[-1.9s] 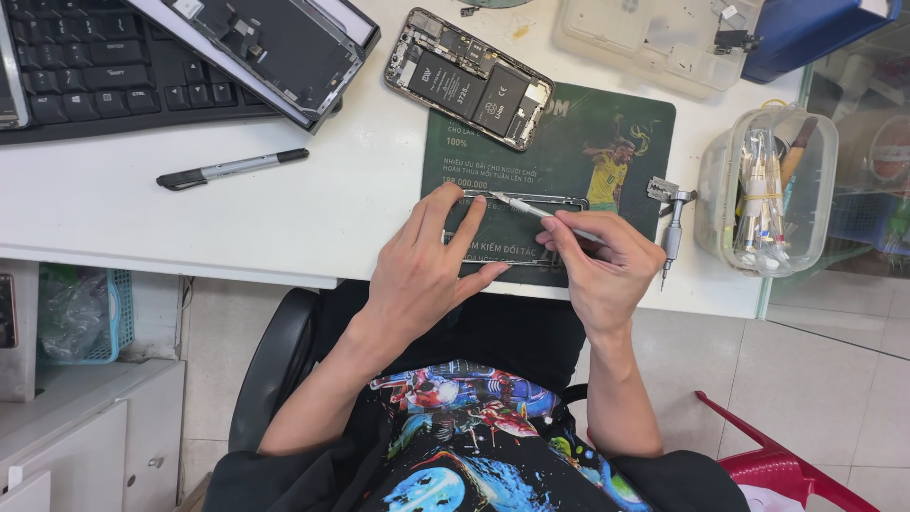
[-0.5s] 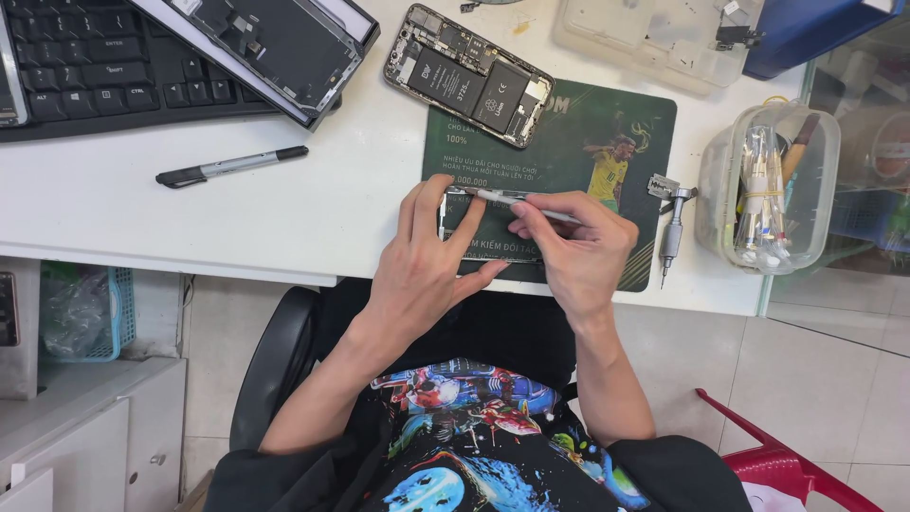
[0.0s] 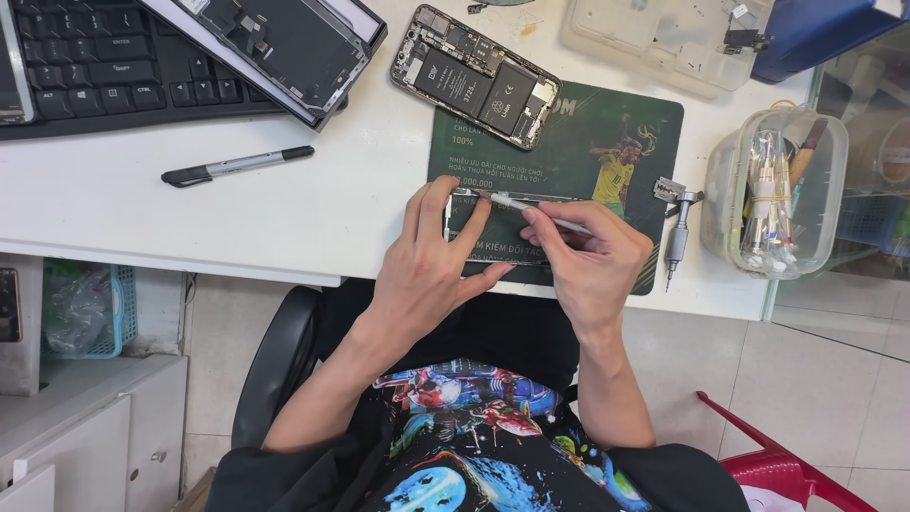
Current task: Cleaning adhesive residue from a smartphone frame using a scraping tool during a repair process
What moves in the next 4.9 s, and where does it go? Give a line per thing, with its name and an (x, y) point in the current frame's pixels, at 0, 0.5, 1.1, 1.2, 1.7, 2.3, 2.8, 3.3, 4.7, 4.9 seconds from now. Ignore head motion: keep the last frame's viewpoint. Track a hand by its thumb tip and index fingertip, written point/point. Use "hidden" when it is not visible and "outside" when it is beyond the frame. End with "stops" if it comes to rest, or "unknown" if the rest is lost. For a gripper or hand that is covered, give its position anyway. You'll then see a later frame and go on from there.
thin rectangular phone screen frame: (518, 229) (516, 230) (514, 228) (515, 229) (514, 228) (516, 227) (519, 224) (523, 225) (530, 273) (524, 278)
silver scraping knife: (545, 215) (531, 213) (526, 205) (527, 203) (525, 199) (539, 200) (567, 193) (569, 192) (645, 247) (647, 244)
left hand: (509, 258)/(481, 205) (509, 258)/(482, 206) (508, 257)/(482, 206) (508, 257)/(482, 206) (509, 257)/(483, 204) (510, 255)/(481, 199) (467, 209)/(438, 175) (459, 173)/(450, 182) (511, 284)/(531, 247) (532, 282)/(534, 232)
right hand: (528, 209)/(536, 208) (518, 208)/(524, 208) (516, 202)/(523, 200) (516, 202)/(524, 199) (516, 198)/(524, 193) (527, 196)/(535, 188) (563, 193)/(572, 184) (571, 191)/(576, 182) (638, 238)/(664, 245) (642, 239)/(664, 242)

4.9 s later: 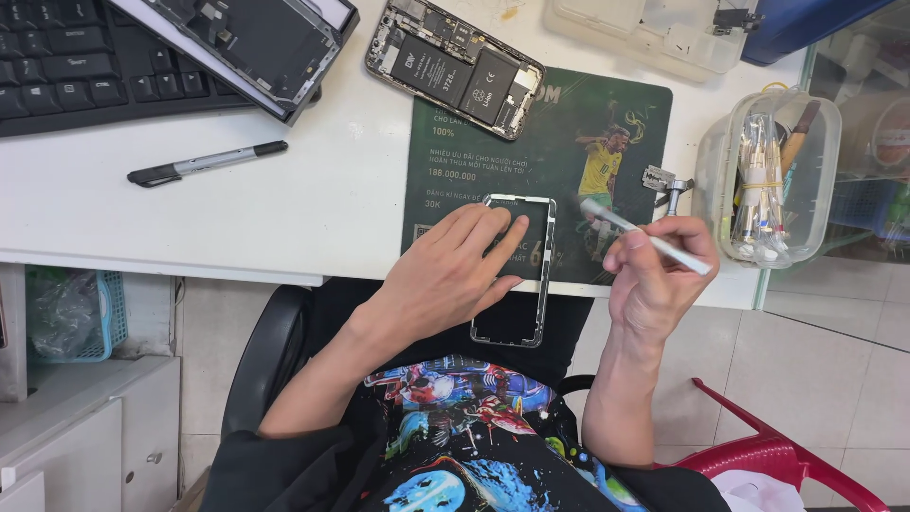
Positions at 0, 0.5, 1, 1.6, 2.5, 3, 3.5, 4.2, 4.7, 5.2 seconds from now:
silver scraping knife: (640, 233) (631, 228) (624, 246) (619, 247) (620, 241) (592, 234) (592, 236) (591, 235) (586, 233) (583, 232)
right hand: (634, 228)/(657, 230) (651, 227)/(622, 217) (602, 230)/(598, 226) (598, 230)/(596, 226) (597, 229)/(595, 223) (564, 225)/(568, 216) (566, 226)/(568, 216) (566, 224)/(567, 216) (562, 223)/(565, 213) (558, 225)/(561, 214)

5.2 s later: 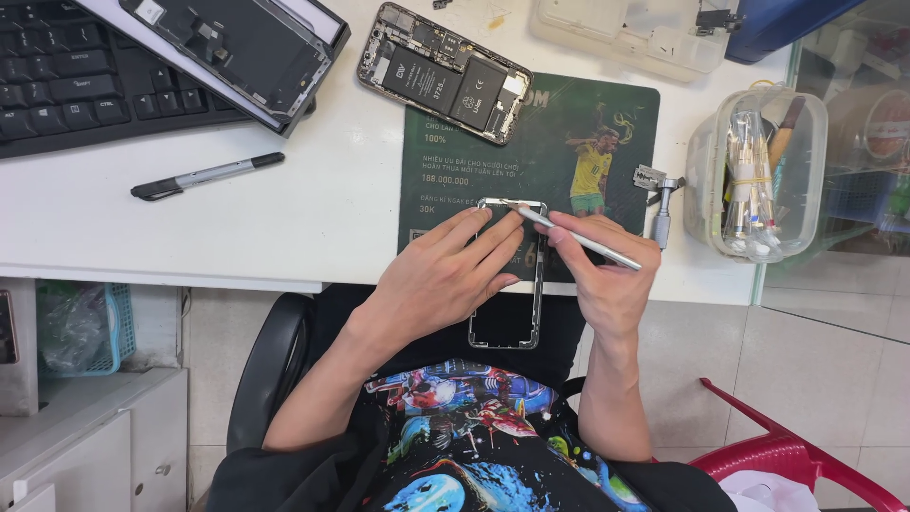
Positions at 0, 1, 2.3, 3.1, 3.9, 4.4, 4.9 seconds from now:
thin rectangular phone screen frame: (509, 274) (506, 272) (454, 239) stops
silver scraping knife: (573, 235) (564, 194) (587, 263) (577, 248) (570, 252) (595, 218) (596, 222)
left hand: (516, 276)/(523, 227) (508, 271)/(518, 229) (517, 270)/(498, 202) (519, 265)/(508, 206) stops
right hand: (548, 229)/(550, 218) (535, 204)/(529, 184) (559, 240)/(564, 240) (554, 221)/(553, 224) (549, 225)/(550, 222) (557, 212)/(560, 200) (563, 214)/(564, 205)

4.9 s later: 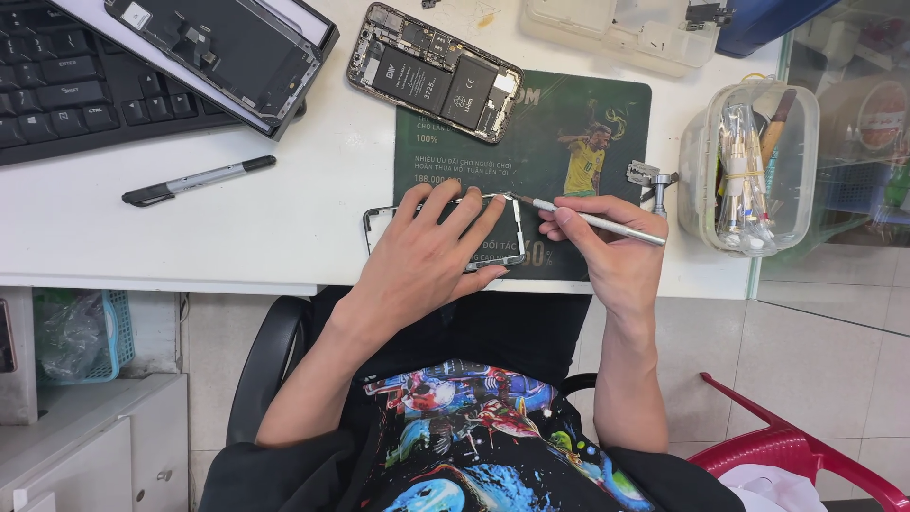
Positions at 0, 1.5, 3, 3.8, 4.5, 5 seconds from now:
left hand: (504, 269)/(496, 207) (504, 267)/(496, 208) (501, 267)/(495, 208) (503, 266)/(496, 208) (505, 265)/(497, 209) (487, 272)/(473, 214)

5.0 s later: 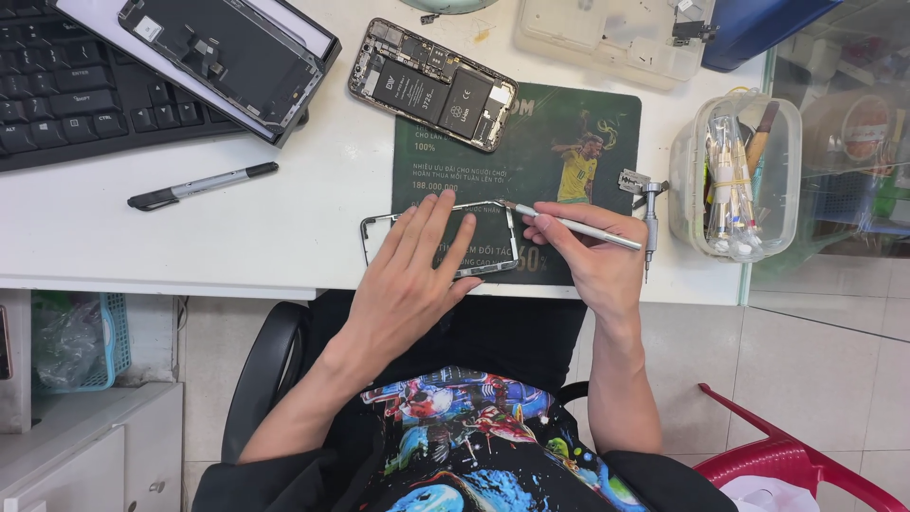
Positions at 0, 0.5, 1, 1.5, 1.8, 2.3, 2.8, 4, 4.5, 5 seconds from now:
silver scraping knife: (572, 225) (553, 223) (556, 222) (523, 223) (522, 223) (524, 225) stops
right hand: (533, 220)/(538, 206) (516, 220)/(519, 208) (516, 217)/(517, 207) (486, 218)/(483, 207) (484, 217)/(481, 209) (486, 216)/(482, 211) (493, 215)/(490, 210) stops

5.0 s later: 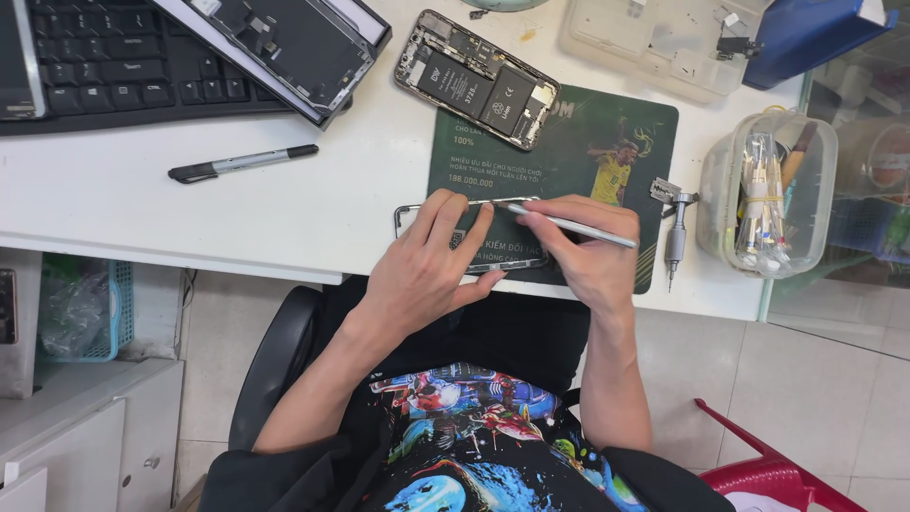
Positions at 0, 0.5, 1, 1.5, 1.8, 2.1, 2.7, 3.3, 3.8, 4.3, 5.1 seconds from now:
silver scraping knife: (566, 223) (575, 221) (578, 221) (573, 221) (587, 224) (580, 221) (574, 223) (593, 224) (589, 225) (581, 223) (581, 222)
right hand: (531, 210)/(528, 205) (539, 211)/(536, 206) (542, 212)/(541, 207) (536, 210)/(535, 205) (548, 212)/(547, 208) (540, 212)/(540, 206) (537, 213)/(536, 207) (551, 212)/(552, 206) (549, 215)/(549, 207) (544, 211)/(543, 207) (540, 208)/(537, 205)

